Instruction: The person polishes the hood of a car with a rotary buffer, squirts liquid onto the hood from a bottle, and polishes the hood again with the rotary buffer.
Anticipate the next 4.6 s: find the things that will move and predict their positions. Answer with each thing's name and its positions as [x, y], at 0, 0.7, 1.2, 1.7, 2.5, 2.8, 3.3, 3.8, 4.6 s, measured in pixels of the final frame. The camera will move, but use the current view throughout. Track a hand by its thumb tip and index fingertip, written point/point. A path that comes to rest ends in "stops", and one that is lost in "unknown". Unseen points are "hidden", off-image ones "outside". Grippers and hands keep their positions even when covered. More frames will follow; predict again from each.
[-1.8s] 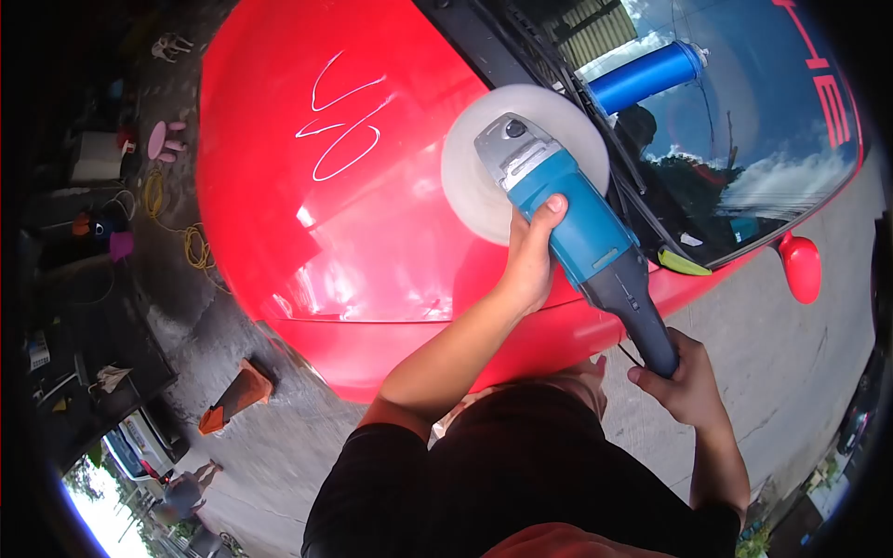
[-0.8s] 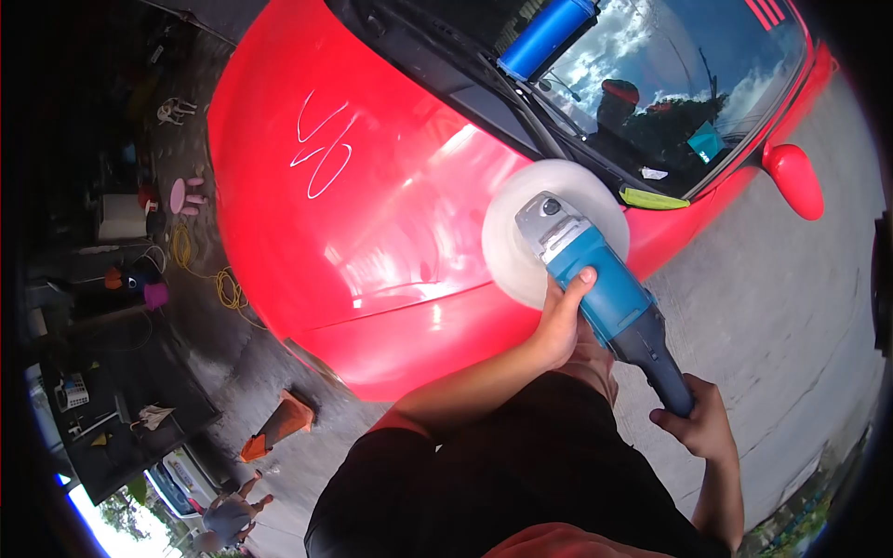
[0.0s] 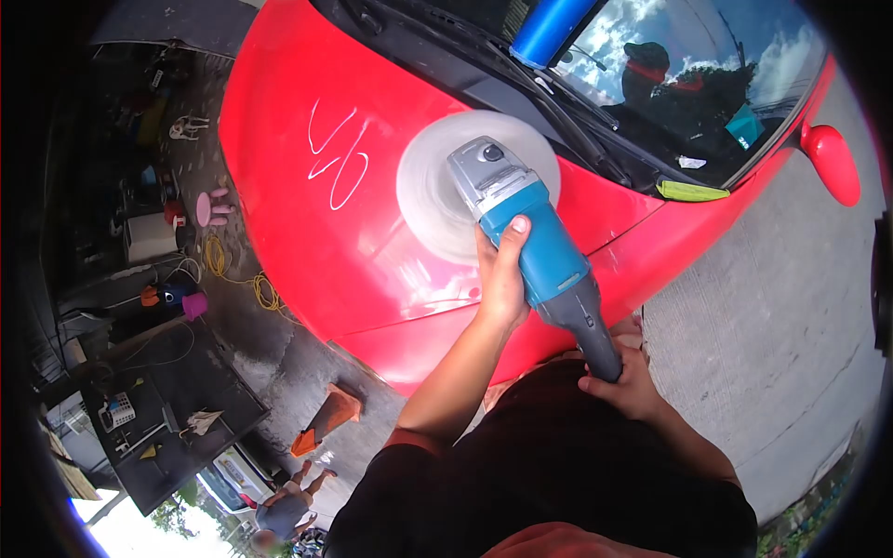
teal rotary buffer with white pad: [518, 220] [446, 196] [460, 204] [551, 259] [416, 152] [407, 148] [402, 138] [393, 132] [588, 281]
left hand: [511, 216]/[504, 205] [441, 180]/[444, 178] [441, 192]/[473, 191] [552, 261]/[546, 242] [396, 136]/[423, 143] [387, 134]/[423, 138] [383, 116]/[410, 122] [369, 110]/[401, 117] [588, 282]/[590, 267]
right hand: [581, 386]/[587, 364] [524, 345]/[526, 322] [537, 351]/[544, 329] [605, 405]/[611, 373] [488, 304]/[494, 291] [486, 298]/[494, 282] [479, 282]/[484, 271] [463, 273]/[470, 262] [619, 423]/[630, 398]

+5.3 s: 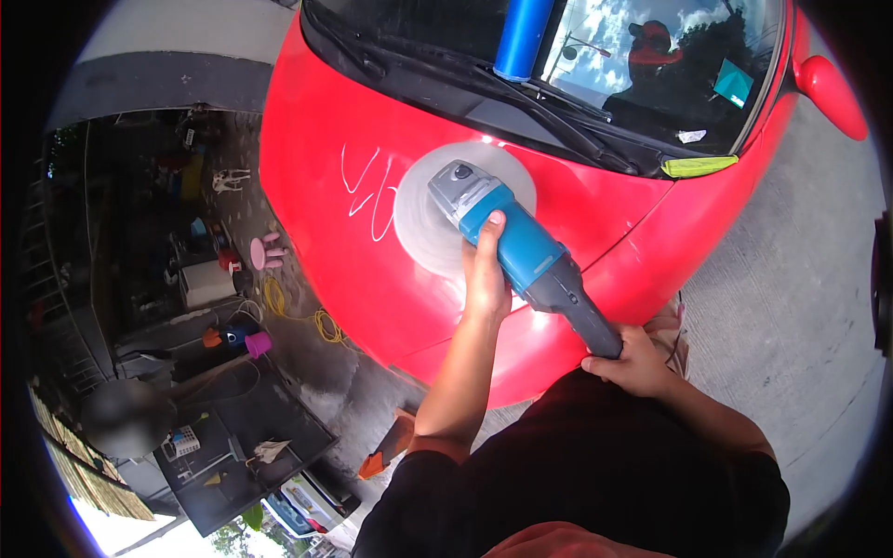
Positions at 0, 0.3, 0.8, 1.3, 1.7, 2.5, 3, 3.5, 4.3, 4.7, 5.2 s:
teal rotary buffer with white pad: [500, 227] [496, 221] [488, 300] [428, 461] [443, 507] [477, 551] outside [409, 489] [550, 333] [589, 315] [671, 302]
left hand: [492, 212]/[500, 213] [485, 208]/[494, 208] [494, 327]/[467, 292] [452, 546]/[391, 476] [441, 545]/[453, 484] outside/[401, 535] outside/[405, 545] [416, 514]/[399, 482] [547, 327]/[552, 303] [583, 307]/[593, 296] [669, 297]/[673, 288]
right hand: [585, 365]/[585, 346] [579, 356]/[582, 338] [575, 388]/[584, 368] [550, 463]/[537, 440] [535, 538]/[535, 491] [586, 425]/[591, 418] [621, 455]/[628, 451] [469, 515]/[467, 486] [554, 425]/[560, 411] [603, 419]/[616, 403] [666, 421]/[675, 408]

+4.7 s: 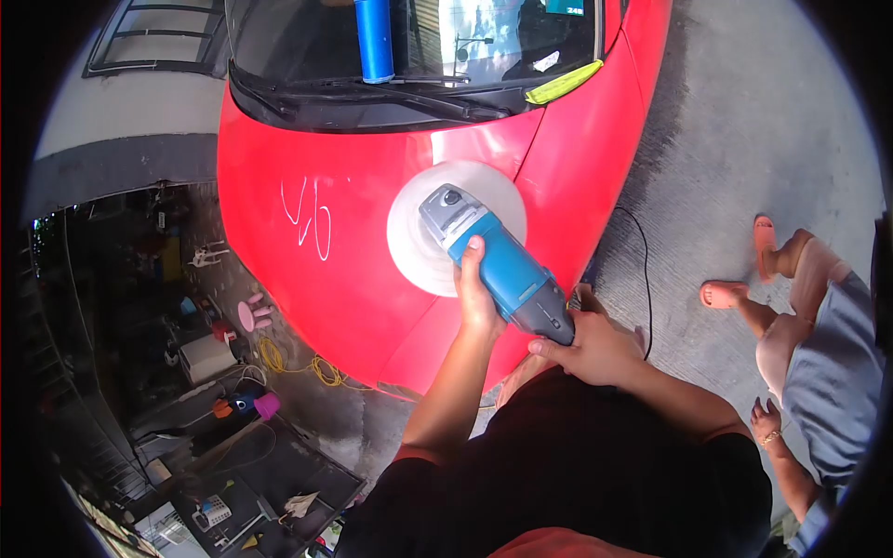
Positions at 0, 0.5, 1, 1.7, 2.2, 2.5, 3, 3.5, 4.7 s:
teal rotary buffer with white pad: [483, 247] [553, 202] [542, 223] [533, 252] [562, 218] [517, 246] [541, 203] [503, 236] [494, 211]
left hand: [468, 237]/[493, 234] [542, 194]/[566, 196] [520, 213]/[568, 218] [515, 241]/[567, 243] [549, 215]/[582, 213] [502, 240]/[537, 242] [520, 200]/[568, 197] [485, 227]/[518, 229] [488, 209]/[497, 204]
right hand: [531, 346]/[555, 334] [595, 323]/[616, 316] [598, 335]/[626, 320] [601, 354]/[631, 337] [627, 329]/[658, 310] [584, 341]/[606, 327] [612, 306]/[643, 287] [574, 324]/[595, 317] [566, 296]/[581, 274]

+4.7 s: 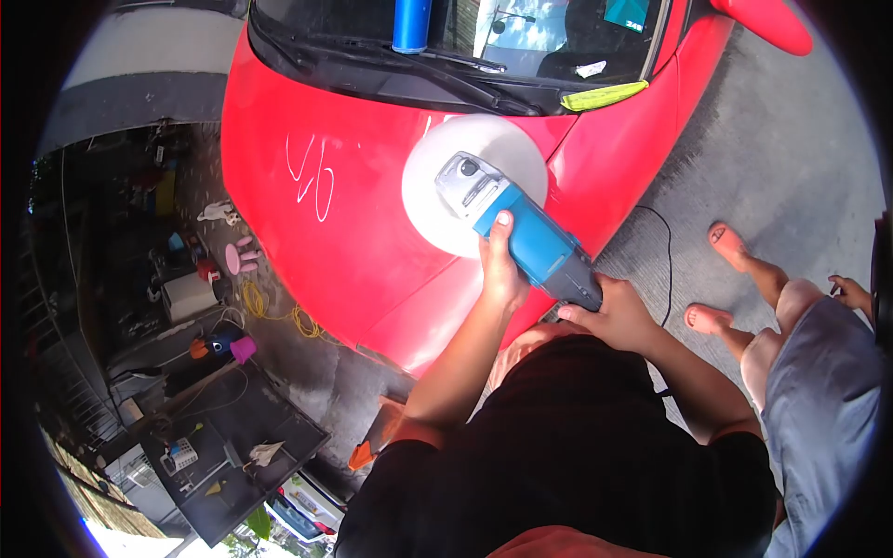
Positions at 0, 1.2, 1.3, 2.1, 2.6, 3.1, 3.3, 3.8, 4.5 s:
teal rotary buffer with white pad: [507, 213] [541, 212] [553, 219] [558, 218] [526, 230] [513, 228] [510, 226] [489, 228] [478, 223]
left hand: [502, 213]/[510, 204] [521, 208]/[570, 206] [535, 215]/[582, 214] [547, 212]/[568, 211] [540, 218]/[533, 215] [536, 221]/[518, 212] [524, 219]/[513, 210] [498, 221]/[484, 212] [469, 215]/[492, 207]
right hand: [561, 312]/[578, 291] [593, 325]/[627, 305] [605, 333]/[637, 316] [602, 333]/[624, 318] [581, 336]/[586, 332] [562, 330]/[564, 324] [560, 328]/[563, 320] [538, 324]/[546, 312] [521, 315]/[543, 297]

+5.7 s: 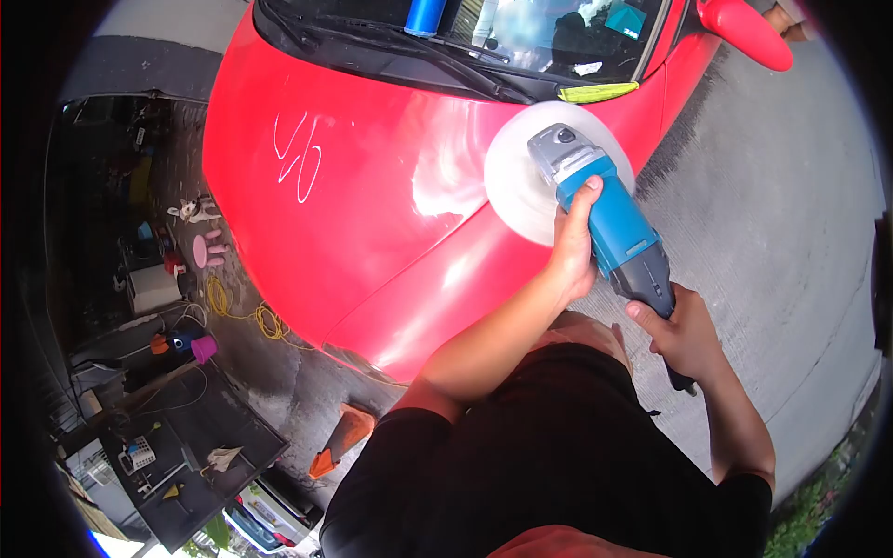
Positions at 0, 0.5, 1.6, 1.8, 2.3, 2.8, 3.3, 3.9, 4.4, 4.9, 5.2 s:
teal rotary buffer with white pad: [592, 191] [467, 281] outside outside outside outside [415, 542] [389, 456] [338, 367] [328, 298] [301, 216]
left hand: [588, 178]/[603, 186] [453, 273]/[486, 261] outside outside outside/[434, 553] outside/[430, 549] [428, 550]/[406, 526] [354, 447]/[351, 408] [315, 385]/[337, 341] [318, 302]/[348, 279] [285, 216]/[314, 195]
right hand: [629, 309]/[646, 313] [540, 361]/[554, 343] [599, 319]/[599, 311] [530, 344]/[527, 334] outside unknown

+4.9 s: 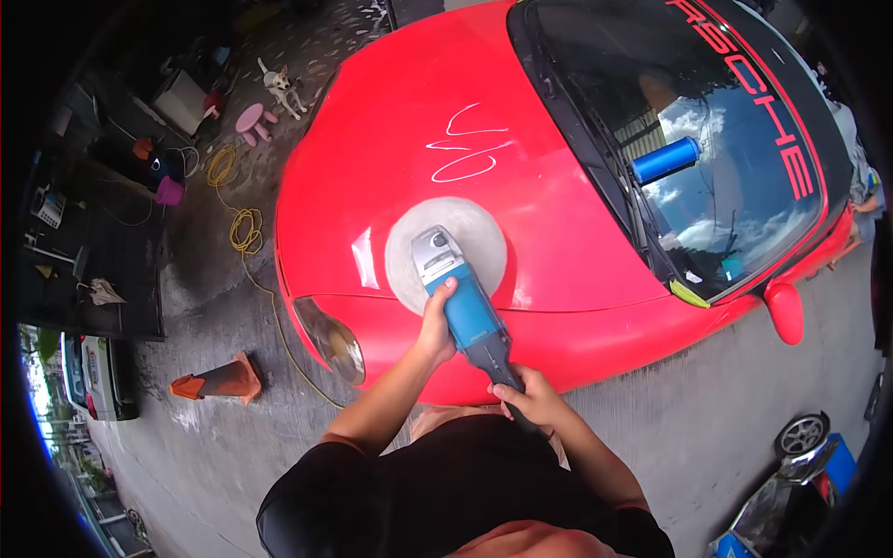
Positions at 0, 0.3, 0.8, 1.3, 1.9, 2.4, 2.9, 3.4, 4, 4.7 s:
teal rotary buffer with white pad: [455, 283] [467, 199] [459, 120] [439, 125] [469, 110] [443, 119] [428, 143] [527, 138] [421, 183] [544, 183]
left hand: [449, 279]/[470, 283] [456, 185]/[481, 194] [452, 103]/[472, 115] [434, 110]/[448, 123] [469, 89]/[481, 105] [436, 100]/[450, 115] [417, 127]/[434, 140] [531, 121]/[529, 142] [411, 166]/[429, 181] [552, 164]/[548, 176]
right hand: [494, 386]/[492, 382] [487, 272]/[493, 284] [484, 161]/[491, 180] [457, 170]/[464, 190] [480, 150]/[484, 173] [456, 162]/[464, 182] [448, 192]/[459, 210] [532, 198]/[531, 217] [443, 239]/[454, 252] [553, 256]/[550, 272]

